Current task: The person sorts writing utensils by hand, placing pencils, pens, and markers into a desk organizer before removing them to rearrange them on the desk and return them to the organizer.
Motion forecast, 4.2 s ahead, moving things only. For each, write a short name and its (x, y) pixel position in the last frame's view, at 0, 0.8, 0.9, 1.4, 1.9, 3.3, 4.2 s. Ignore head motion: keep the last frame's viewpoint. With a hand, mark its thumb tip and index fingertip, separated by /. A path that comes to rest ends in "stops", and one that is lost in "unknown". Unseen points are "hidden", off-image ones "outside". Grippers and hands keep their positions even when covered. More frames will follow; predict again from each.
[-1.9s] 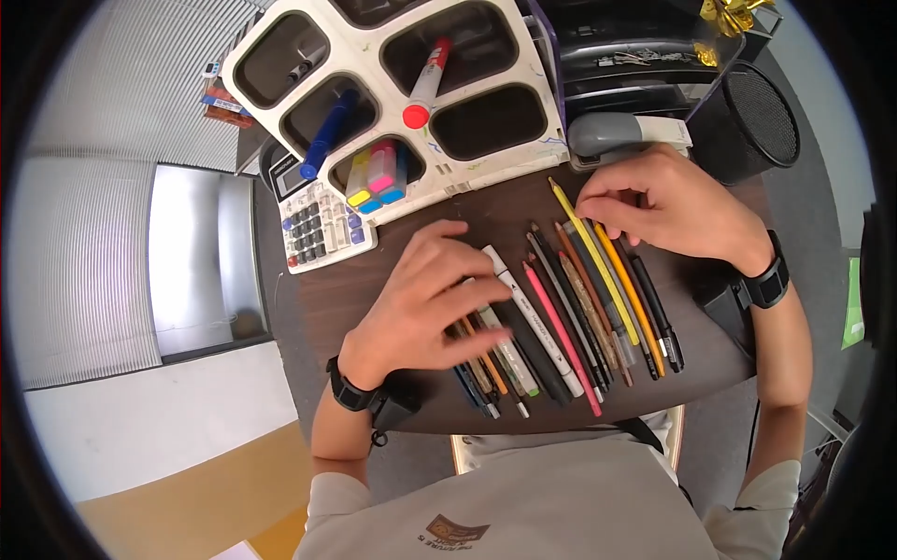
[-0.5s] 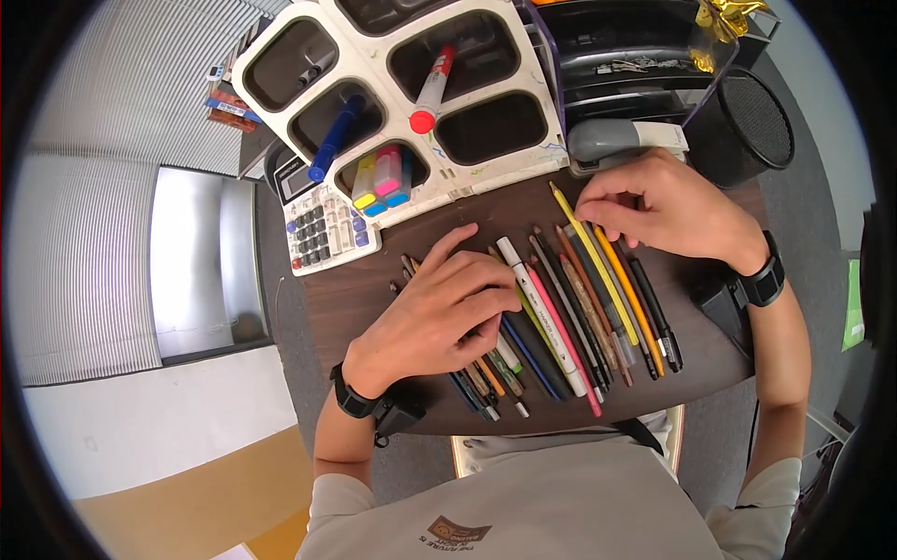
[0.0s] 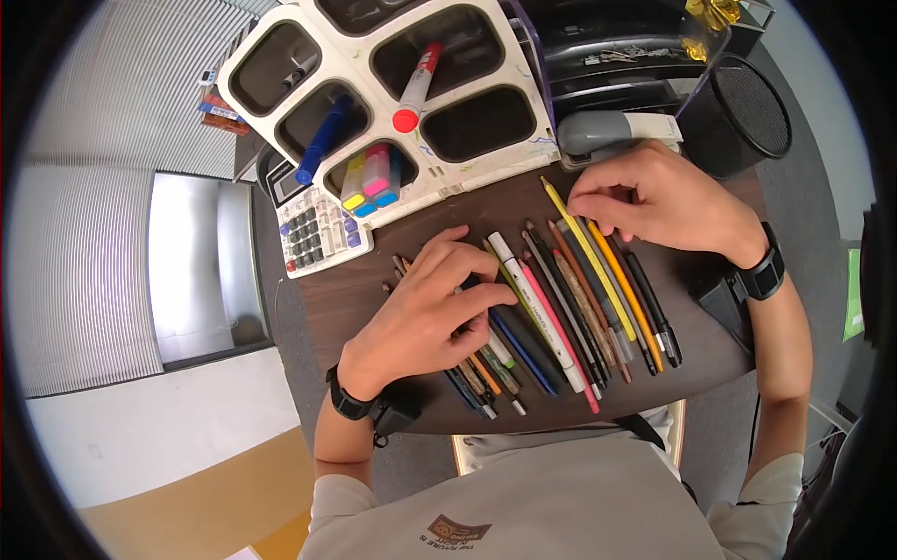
black marker: (533, 344) (502, 340) (508, 340) (515, 259) (494, 252) (517, 103) (488, 100)
left hand: (476, 311)/(501, 299) (475, 315)/(494, 305) (477, 311)/(494, 303) (475, 283)/(472, 259) (471, 278)/(461, 241) (472, 288)/(471, 263) (476, 287)/(480, 259)
right hand: (581, 207)/(581, 210) (582, 207)/(580, 210) (582, 207)/(580, 210) (579, 219)/(563, 218) (574, 227)/(539, 216) (587, 262)/(557, 113) (575, 284)/(536, 107)

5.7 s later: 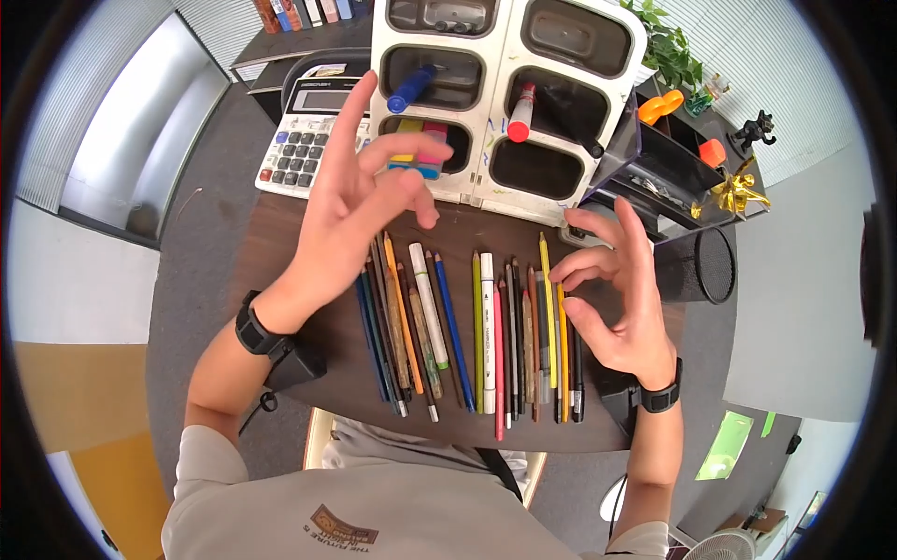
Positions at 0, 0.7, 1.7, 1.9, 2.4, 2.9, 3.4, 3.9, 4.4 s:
blue marker: (411, 88) (442, 119) (526, 168) (530, 154) (554, 124) (554, 124) (554, 124) (554, 124) (536, 118)
left hand: (407, 175)/(375, 81) (461, 280)/(482, 138) (483, 325)/(505, 146) (493, 321)/(510, 129) (492, 317)/(555, 197) (491, 298)/(543, 199) (488, 277)/(544, 201) (469, 262)/(516, 224) (457, 267)/(492, 244)
right hand: (564, 302)/(610, 191) (565, 307)/(588, 207) (560, 307)/(562, 223) (556, 309)/(555, 230) (551, 313)/(548, 233) (562, 294)/(562, 221) (566, 286)/(567, 214) (570, 283)/(574, 211) (547, 270)/(540, 200)

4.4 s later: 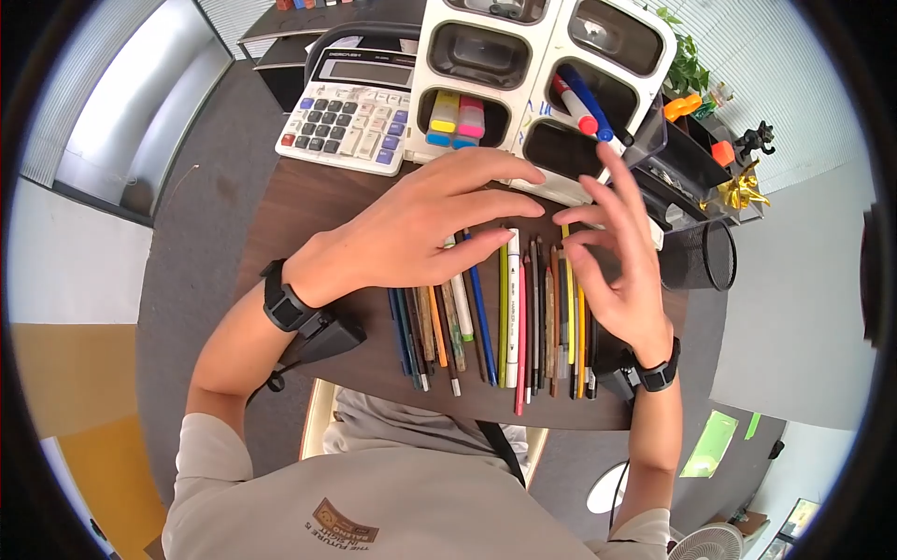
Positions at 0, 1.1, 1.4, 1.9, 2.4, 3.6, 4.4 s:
long white marker with black print: (513, 308) (513, 308) (513, 308) (513, 308) (513, 318) (576, 263) (754, 279)
left hand: (495, 236)/(533, 214) (494, 243)/(530, 227) (493, 244)/(525, 229) (480, 222)/(498, 212) (480, 284)/(517, 276) (493, 244)/(521, 220) (494, 247)/(515, 228)
right hand: (576, 246)/(577, 178) (584, 221)/(594, 146) (580, 225)/(582, 161) (601, 249)/(594, 236) (582, 260)/(577, 249) (667, 304)/(583, 278) (805, 314)/(778, 287)

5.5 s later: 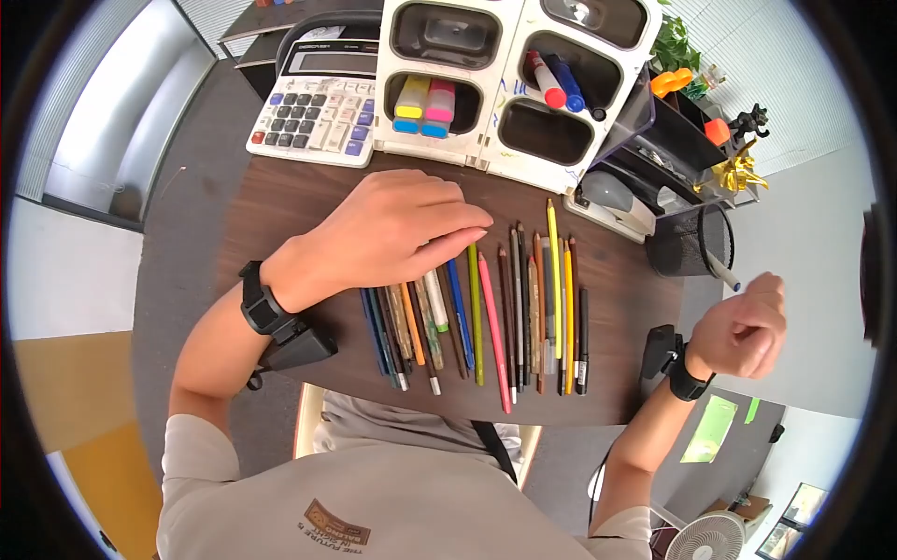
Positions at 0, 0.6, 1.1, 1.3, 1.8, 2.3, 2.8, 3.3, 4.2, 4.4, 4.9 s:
white pen with green end: (435, 297) (433, 275) (475, 251) (494, 252) (430, 50) (426, 60) (454, 51) stops
left hand: (460, 233)/(477, 220) (404, 235)/(439, 227) (419, 234)/(453, 221) (436, 230)/(461, 218) (386, 122)/(403, 75) (403, 120)/(408, 49) (404, 130)/(428, 87) (435, 222)/(436, 216) (435, 277)/(455, 249) (442, 284)/(456, 258) (448, 281)/(459, 264)
right hand: (755, 319)/(737, 310) (675, 270)/(650, 267) (670, 262)/(644, 261) (668, 259)/(644, 259) (667, 257)/(642, 259) (664, 256)/(639, 257) (659, 255)/(635, 256) (589, 262)/(605, 274) (565, 266)/(580, 262) (569, 268)/(581, 250) (537, 328)/(534, 272)

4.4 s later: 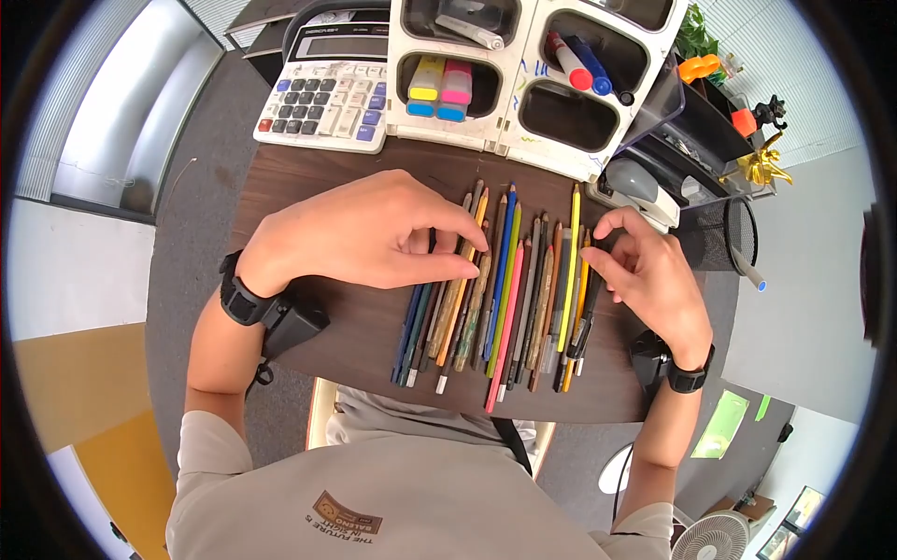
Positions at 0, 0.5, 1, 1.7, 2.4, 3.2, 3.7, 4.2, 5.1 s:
worn wooden pencil with red tip: (447, 301) (447, 301) (447, 301) (453, 310) (515, 293) (605, 222) (646, 182) (537, 233) hidden
left hand: (460, 276)/(475, 248) (466, 273)/(478, 255) (448, 266)/(470, 258) (454, 274)/(466, 276) (476, 261)/(489, 245) (483, 214)/(501, 182) (476, 220)/(505, 194) (474, 236)/(537, 178) (485, 240)/(541, 181)
right hand: (591, 259)/(604, 241) (557, 322)/(556, 264) (571, 315)/(560, 280) (564, 319)/(553, 301) (561, 323)/(549, 309) (607, 306)/(606, 292) (607, 298)/(608, 288) (578, 337)/(560, 313) (674, 31)/outside

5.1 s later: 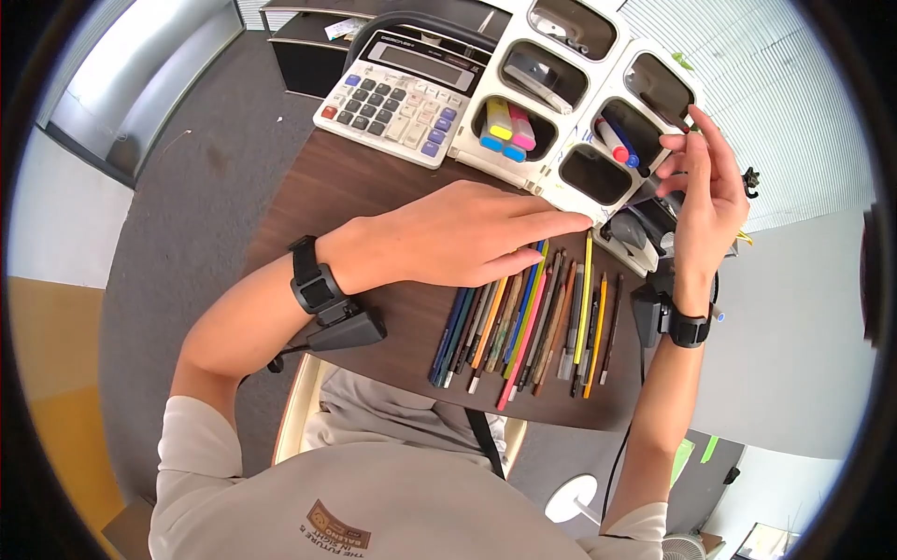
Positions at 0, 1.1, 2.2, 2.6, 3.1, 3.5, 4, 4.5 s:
worn brown wooden pencil: (549, 333) (558, 328) (684, 99) hidden hidden hidden hidden hidden
worn wooden pencil with green patches: (500, 328) (500, 328) (500, 328) (500, 328) (503, 314) (507, 317) (717, 168) hidden
left hand: (530, 259)/(586, 222) (529, 255)/(553, 236) (532, 257)/(544, 244) (528, 247)/(530, 233) (524, 242)/(527, 230) (520, 241)/(525, 230) (519, 241)/(522, 231) (518, 242)/(517, 232)
right hand: (693, 137)/(685, 108) (562, 376)/(555, 364) (678, 110)/(678, 85) (605, 257)/(595, 236) (516, 376)/(495, 364) (520, 378)/(506, 365) (727, 188)/(746, 180) (699, 120)/(704, 86)

